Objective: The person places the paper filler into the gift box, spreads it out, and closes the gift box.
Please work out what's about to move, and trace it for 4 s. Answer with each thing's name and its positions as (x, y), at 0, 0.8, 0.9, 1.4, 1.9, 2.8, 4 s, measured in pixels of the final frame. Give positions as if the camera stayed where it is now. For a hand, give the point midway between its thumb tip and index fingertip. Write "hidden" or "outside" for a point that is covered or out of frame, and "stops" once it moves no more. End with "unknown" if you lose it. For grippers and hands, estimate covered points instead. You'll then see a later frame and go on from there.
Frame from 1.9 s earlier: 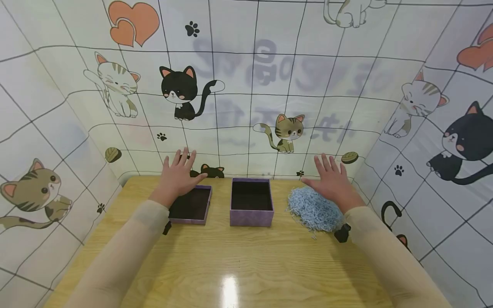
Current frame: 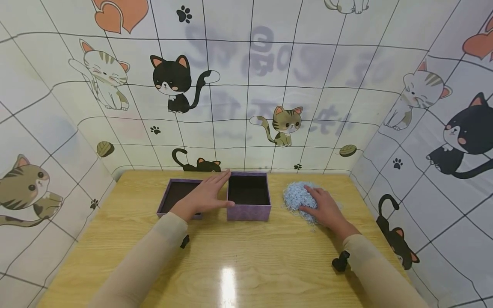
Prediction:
light blue shredded paper filler: (305, 199) (300, 191) (299, 187) (292, 179) (276, 175) (248, 183) (239, 188)
right hand: (306, 197) (308, 183) (307, 181) (300, 172) (284, 168) (254, 176) (239, 185)

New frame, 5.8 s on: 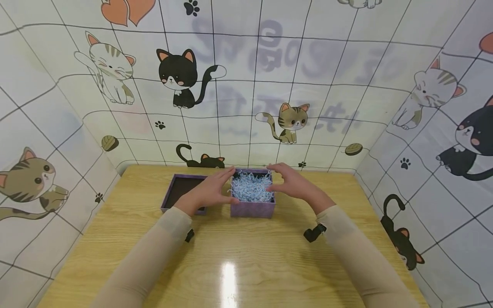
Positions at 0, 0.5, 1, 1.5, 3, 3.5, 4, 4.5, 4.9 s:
right hand: (269, 178) (269, 180) (270, 181) (255, 188) (243, 190) (244, 185) (242, 188) (244, 189) (253, 190)

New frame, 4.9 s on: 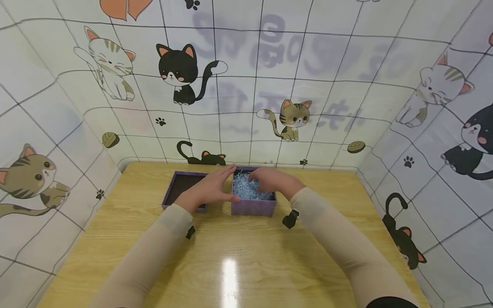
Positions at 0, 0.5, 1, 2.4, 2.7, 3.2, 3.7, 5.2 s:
right hand: (254, 188) (253, 188) (245, 183) (242, 191) (242, 189) (240, 189) (243, 186) (254, 187)

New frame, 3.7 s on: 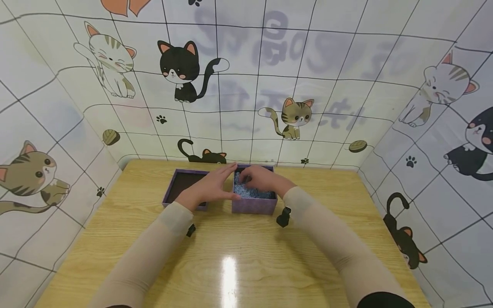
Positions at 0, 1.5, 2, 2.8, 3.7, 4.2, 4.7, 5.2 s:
right hand: (244, 185) (255, 186) (254, 185) (241, 186) (250, 176) (248, 177) (219, 184) (205, 194)

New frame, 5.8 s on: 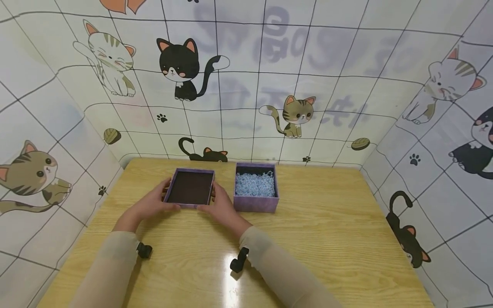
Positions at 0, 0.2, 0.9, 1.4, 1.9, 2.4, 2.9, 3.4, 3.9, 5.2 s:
purple gift box lid with bow: (190, 188) (191, 188) (190, 179) (188, 171) (203, 167) (223, 167) (243, 171) (258, 177) stops
left hand: (179, 192) (181, 193) (178, 184) (176, 176) (189, 172) (208, 174) (226, 177) (239, 180) (243, 182) (237, 179)
right hand: (205, 192) (206, 192) (206, 184) (205, 176) (222, 171) (243, 171) (262, 176) (276, 182) (281, 184) (283, 184)

